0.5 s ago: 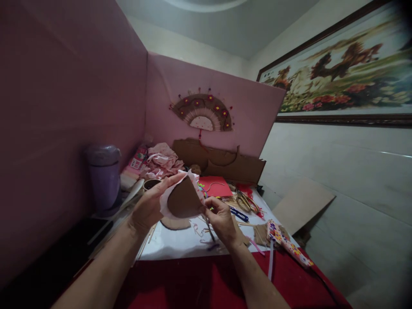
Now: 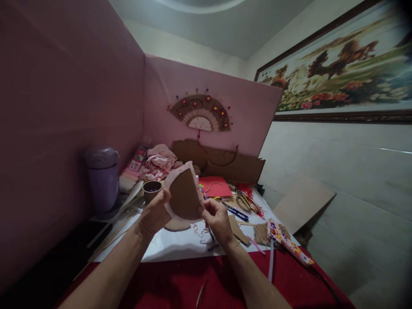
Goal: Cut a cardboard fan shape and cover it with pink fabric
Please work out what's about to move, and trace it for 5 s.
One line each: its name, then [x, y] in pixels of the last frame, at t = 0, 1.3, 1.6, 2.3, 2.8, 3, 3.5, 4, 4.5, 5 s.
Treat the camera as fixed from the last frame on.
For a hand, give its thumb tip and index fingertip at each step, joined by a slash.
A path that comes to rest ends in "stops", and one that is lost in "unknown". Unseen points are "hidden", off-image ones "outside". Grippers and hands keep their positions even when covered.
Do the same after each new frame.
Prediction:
fan-shaped cardboard with pink fabric backing: [183, 194] [189, 208] [194, 216] [195, 220] [194, 219] [193, 220] [186, 201] [183, 199] [179, 196] [174, 193]
left hand: [174, 188]/[182, 176] [191, 202]/[193, 191] [198, 210]/[201, 195] [201, 213]/[205, 200] [201, 211]/[203, 198] [200, 211]/[203, 199] [188, 195]/[186, 183] [183, 192]/[183, 184] [180, 191]/[179, 184] [176, 189]/[177, 182]
right hand: [198, 208]/[204, 213] [209, 196]/[202, 195] [207, 198]/[204, 198] [210, 201]/[205, 200] [207, 208]/[202, 193] [208, 207]/[202, 192] [206, 199]/[203, 206] [204, 199]/[202, 210] [198, 208]/[195, 210] [196, 216]/[188, 206]

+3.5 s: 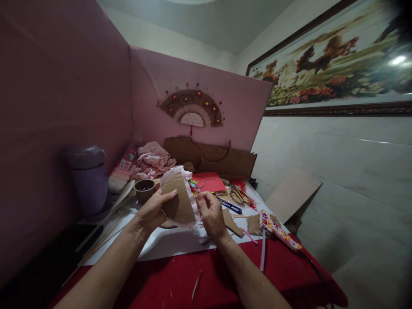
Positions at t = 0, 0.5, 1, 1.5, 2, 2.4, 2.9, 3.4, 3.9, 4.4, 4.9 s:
fan-shaped cardboard with pink fabric backing: [179, 198] [175, 196] [171, 193] [167, 191] [179, 199] [177, 198] [180, 201] [186, 212] [185, 213] [188, 213] [191, 217]
left hand: [181, 192]/[179, 180] [176, 190]/[176, 182] [173, 188]/[171, 182] [168, 187]/[170, 180] [181, 192]/[182, 182] [180, 192]/[182, 183] [183, 196]/[185, 187] [189, 205]/[194, 190] [191, 206]/[194, 189] [192, 209]/[196, 192] [194, 213]/[201, 198]
right hand: [199, 194]/[196, 202] [197, 195]/[195, 206] [191, 204]/[188, 207] [189, 213]/[181, 203] [196, 199]/[190, 191] [186, 209]/[187, 189] [193, 205]/[190, 189] [197, 198]/[190, 194] [189, 207]/[199, 181] [204, 193]/[198, 188] [203, 192]/[200, 193]

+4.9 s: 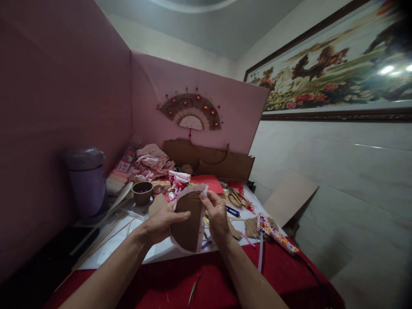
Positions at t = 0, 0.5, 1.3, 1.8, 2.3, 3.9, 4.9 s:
fan-shaped cardboard with pink fabric backing: [189, 220] [188, 221] [172, 193] [169, 190] [168, 190] [177, 198] [174, 215]
left hand: [192, 215]/[199, 201] [192, 216]/[199, 199] [173, 190]/[172, 180] [169, 188]/[168, 178] [169, 187]/[168, 177] [180, 195]/[177, 181] [177, 201]/[170, 190]
right hand: [201, 194]/[198, 195] [200, 195]/[199, 197] [189, 201]/[190, 207] [195, 197]/[195, 205] [189, 201]/[190, 207] [277, 228]/[272, 222] [272, 232]/[269, 221]

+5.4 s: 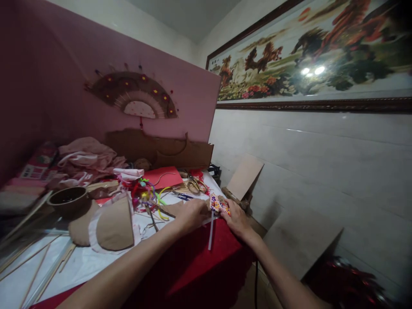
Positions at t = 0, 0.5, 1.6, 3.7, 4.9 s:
floral-patterned hot glue gun: [220, 205] [235, 191] [233, 189] [226, 192] [229, 195]
left hand: [204, 216]/[206, 214] [202, 216]/[207, 210] [207, 215]/[206, 205] [224, 194]/[220, 202] [203, 170]/[199, 178]
right hand: [223, 211]/[222, 201] [237, 193]/[235, 193] [235, 190]/[234, 191] [228, 197]/[226, 192] [231, 199]/[229, 198]

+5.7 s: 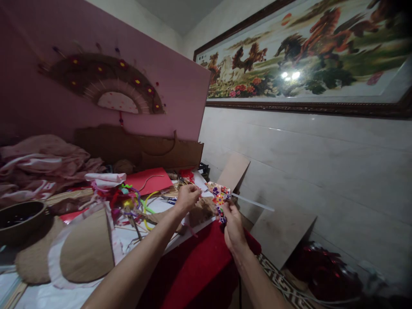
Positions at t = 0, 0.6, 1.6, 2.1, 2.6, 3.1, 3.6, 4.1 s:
left hand: [202, 190]/[199, 195] [204, 196]/[204, 197] [204, 203]/[208, 201] [206, 207]/[206, 204] [206, 209]/[206, 205] [203, 207]/[206, 199] [204, 211]/[205, 197] [199, 206]/[205, 200]

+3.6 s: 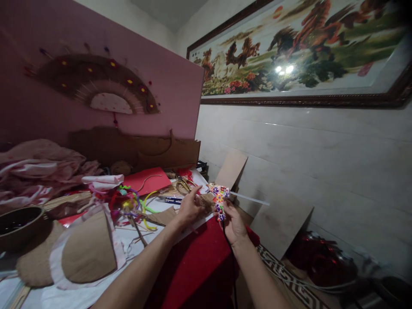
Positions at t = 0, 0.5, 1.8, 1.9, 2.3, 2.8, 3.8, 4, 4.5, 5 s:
left hand: [203, 208]/[203, 194] [198, 203]/[203, 197] [200, 186]/[202, 181] [200, 188]/[202, 181] [210, 193]/[208, 195] [220, 213]/[216, 213] [198, 178]/[193, 181] [208, 193]/[202, 193] [219, 202]/[214, 208] [215, 198]/[211, 197]

